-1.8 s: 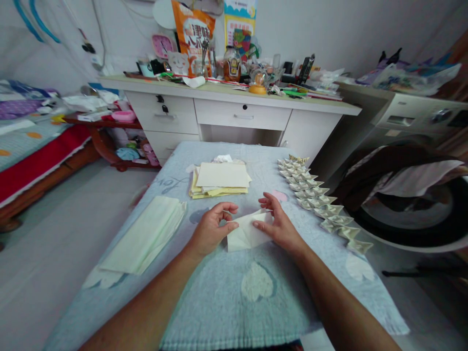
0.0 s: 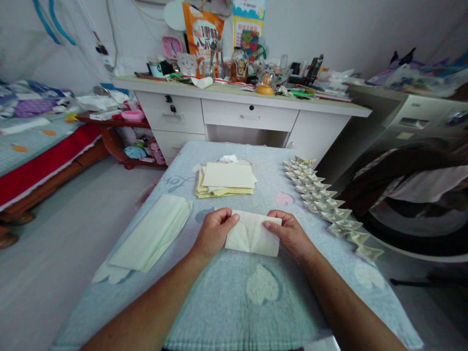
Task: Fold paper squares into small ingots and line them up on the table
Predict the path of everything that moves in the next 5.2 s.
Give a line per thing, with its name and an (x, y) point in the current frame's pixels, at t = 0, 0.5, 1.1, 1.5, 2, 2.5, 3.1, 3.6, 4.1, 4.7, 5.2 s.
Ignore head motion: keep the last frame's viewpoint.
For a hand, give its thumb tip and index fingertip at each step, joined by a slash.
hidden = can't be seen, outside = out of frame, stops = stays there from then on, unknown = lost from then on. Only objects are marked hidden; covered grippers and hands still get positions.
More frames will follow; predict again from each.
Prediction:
cream paper sheet: (253, 233) (253, 234) (253, 234) (253, 234) (249, 235) (249, 234) (248, 234) (247, 234) (244, 232) (246, 234) (248, 235)
left hand: (239, 216)/(236, 224) (239, 216)/(235, 226) (239, 216)/(233, 227) (239, 216)/(233, 227) (239, 219)/(233, 230) (235, 222)/(234, 225) (237, 222)/(238, 219) (243, 242)/(244, 225) (237, 250)/(244, 226) (228, 249)/(245, 227) (228, 249)/(245, 227)
right hand: (265, 224)/(269, 227) (266, 224)/(270, 228) (266, 224)/(269, 228) (266, 224)/(270, 228) (260, 224)/(263, 223) (262, 223)/(263, 212) (261, 224)/(256, 226) (253, 233)/(255, 226) (242, 245)/(254, 227) (255, 246)/(263, 214) (279, 247)/(281, 218)

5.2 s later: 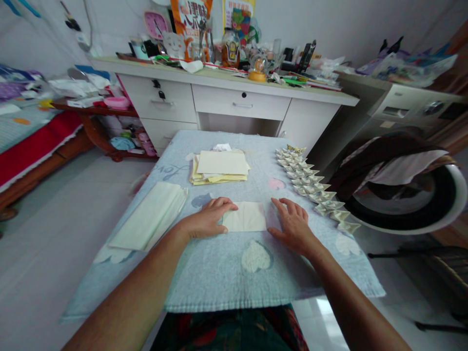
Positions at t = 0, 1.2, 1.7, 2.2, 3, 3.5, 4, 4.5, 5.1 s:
cream paper sheet: (242, 216) (241, 216) (244, 214) (242, 200) (235, 196) (238, 199) (235, 204) stops
left hand: (223, 229)/(238, 210) (227, 229)/(234, 198) (232, 222)/(230, 188) (237, 203)/(237, 195) (229, 195)/(232, 188) (231, 198)/(236, 194) (218, 212)/(228, 207) (226, 216)/(229, 218) (227, 214)/(227, 216)
right hand: (270, 226)/(272, 201) (264, 222)/(259, 199) (252, 206)/(252, 206) (253, 195)/(257, 193) (245, 220)/(235, 210) (241, 225)/(234, 217) (243, 224)/(240, 223) (240, 217)/(243, 224) (243, 214)/(247, 218)

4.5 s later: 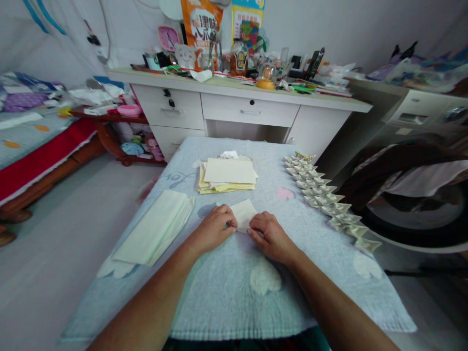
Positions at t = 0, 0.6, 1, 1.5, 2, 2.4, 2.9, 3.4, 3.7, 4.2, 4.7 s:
left hand: (234, 229)/(236, 231) (235, 226)/(235, 228) (233, 225)/(235, 226) (234, 225)/(235, 226) (226, 223)/(234, 222) (230, 224)/(233, 225) stops
right hand: (248, 231)/(252, 238) (251, 226)/(256, 231) (253, 226)/(256, 230) (251, 227)/(243, 222) (248, 230)/(249, 226) (247, 226)/(249, 226) (248, 224)/(250, 226) (248, 224)/(250, 226) (248, 224)/(250, 225) (249, 224)/(251, 219) (246, 234)/(236, 233)

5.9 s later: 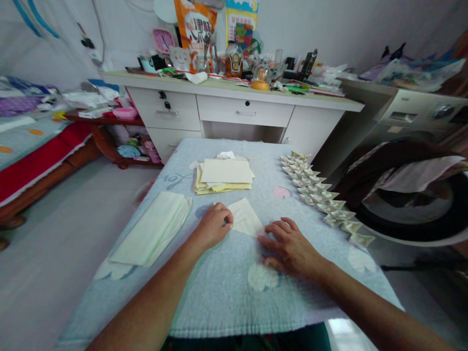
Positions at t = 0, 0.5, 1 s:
left hand: (228, 224)/(232, 226) (229, 222)/(235, 217) (225, 218)/(224, 193)
right hand: (265, 262)/(260, 244) (247, 225)/(252, 202) (249, 222)/(247, 211)

